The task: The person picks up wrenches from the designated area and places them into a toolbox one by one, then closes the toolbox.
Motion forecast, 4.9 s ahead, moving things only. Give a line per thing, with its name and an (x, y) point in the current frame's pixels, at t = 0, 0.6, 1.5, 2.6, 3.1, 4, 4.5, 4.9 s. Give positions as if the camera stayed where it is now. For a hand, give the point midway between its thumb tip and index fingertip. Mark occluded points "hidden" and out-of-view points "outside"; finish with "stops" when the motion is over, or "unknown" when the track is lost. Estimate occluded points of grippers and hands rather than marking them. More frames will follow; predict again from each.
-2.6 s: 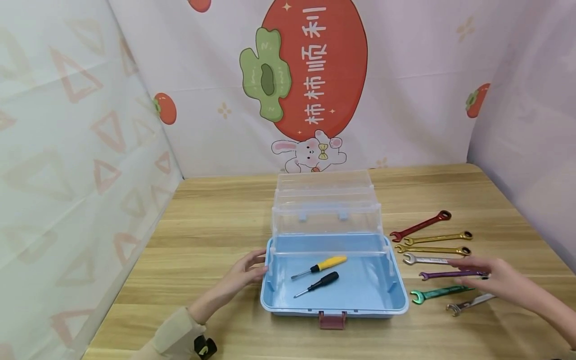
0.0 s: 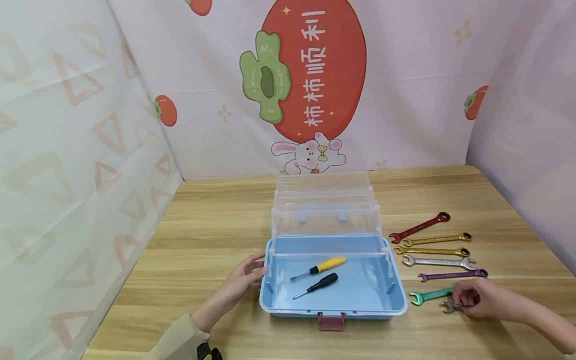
small silver open-end wrench: (459, 306) (455, 301) (426, 245) (357, 222) (340, 226) (320, 233) stops
right hand: (465, 312) (462, 306) (430, 245) (357, 223) (337, 227) (319, 235) stops

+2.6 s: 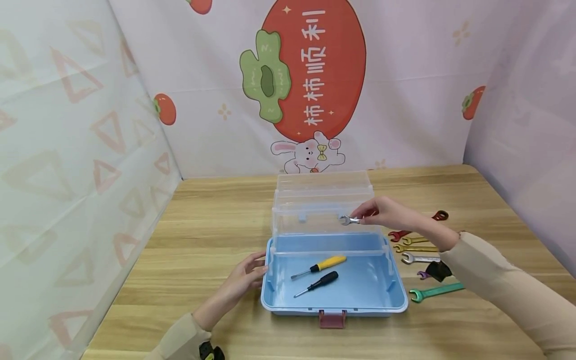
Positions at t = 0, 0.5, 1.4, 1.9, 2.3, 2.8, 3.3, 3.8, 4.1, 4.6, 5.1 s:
small silver open-end wrench: (358, 220) (341, 224) (321, 231) (320, 230) (320, 230) (321, 230) (321, 230) (331, 231) stops
right hand: (358, 222) (337, 225) (320, 233) (319, 233) (318, 233) (321, 232) (321, 232) (324, 239) (335, 238) (359, 247) (390, 252)

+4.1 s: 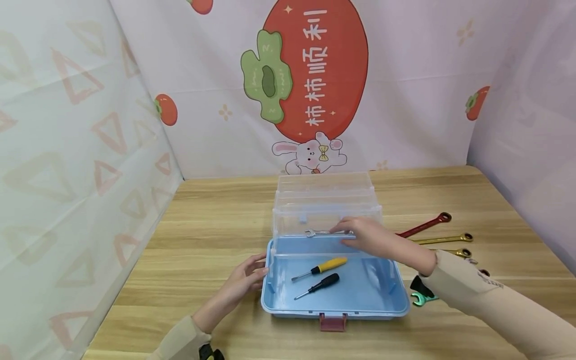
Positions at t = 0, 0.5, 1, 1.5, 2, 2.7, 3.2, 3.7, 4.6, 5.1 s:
green ratchet wrench: (419, 299) (419, 299) (419, 299) (419, 299) (419, 299) (419, 299) (419, 299) (441, 287) stops
right hand: (336, 240) (360, 250) (391, 254) (419, 266) (435, 281) (436, 294) (434, 297) (436, 300) (438, 297) (441, 298)

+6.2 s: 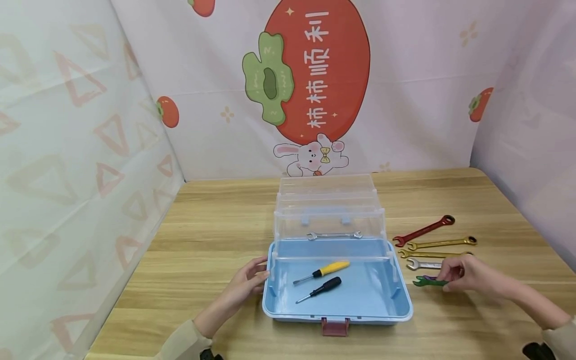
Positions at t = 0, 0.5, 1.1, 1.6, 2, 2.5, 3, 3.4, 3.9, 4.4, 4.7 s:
green ratchet wrench: (443, 283) (438, 263) (411, 242) (389, 233) (368, 230) (346, 228) (324, 233) (317, 239) (314, 241) (310, 242) (308, 242)
right hand: (446, 288) (440, 268) (412, 248) (390, 239) (368, 234) (345, 232) (323, 238) (315, 244) (311, 246) (307, 246) (305, 246)

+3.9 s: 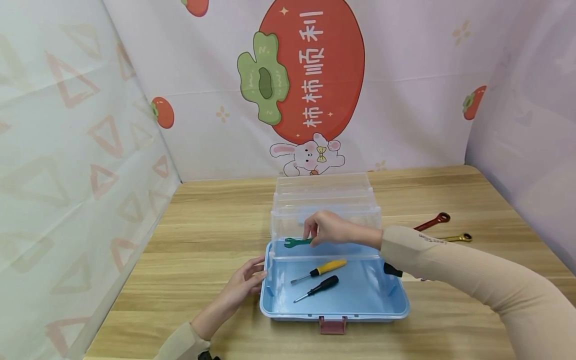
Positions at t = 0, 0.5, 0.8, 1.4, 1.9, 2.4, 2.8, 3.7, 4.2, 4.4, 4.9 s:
right hand: (308, 246) (304, 246) (303, 246) (304, 246) (305, 246) (309, 243) (318, 240) (351, 237) (382, 237) (393, 239) (413, 250)

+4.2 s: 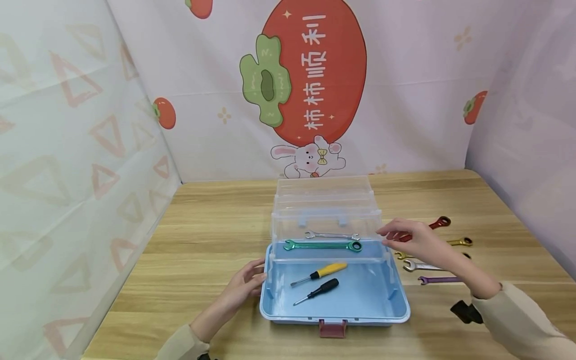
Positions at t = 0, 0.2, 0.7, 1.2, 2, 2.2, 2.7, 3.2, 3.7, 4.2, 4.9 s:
purple ratchet wrench: (451, 280) (451, 280) (451, 280) (451, 280) (451, 280) (448, 279) (444, 278) (444, 280) (444, 284) (437, 275) (420, 250)
right hand: (383, 240) (394, 242) (414, 253) (426, 267) (440, 281) (441, 282) (442, 284) (440, 281) (444, 285) (442, 277) (426, 251)

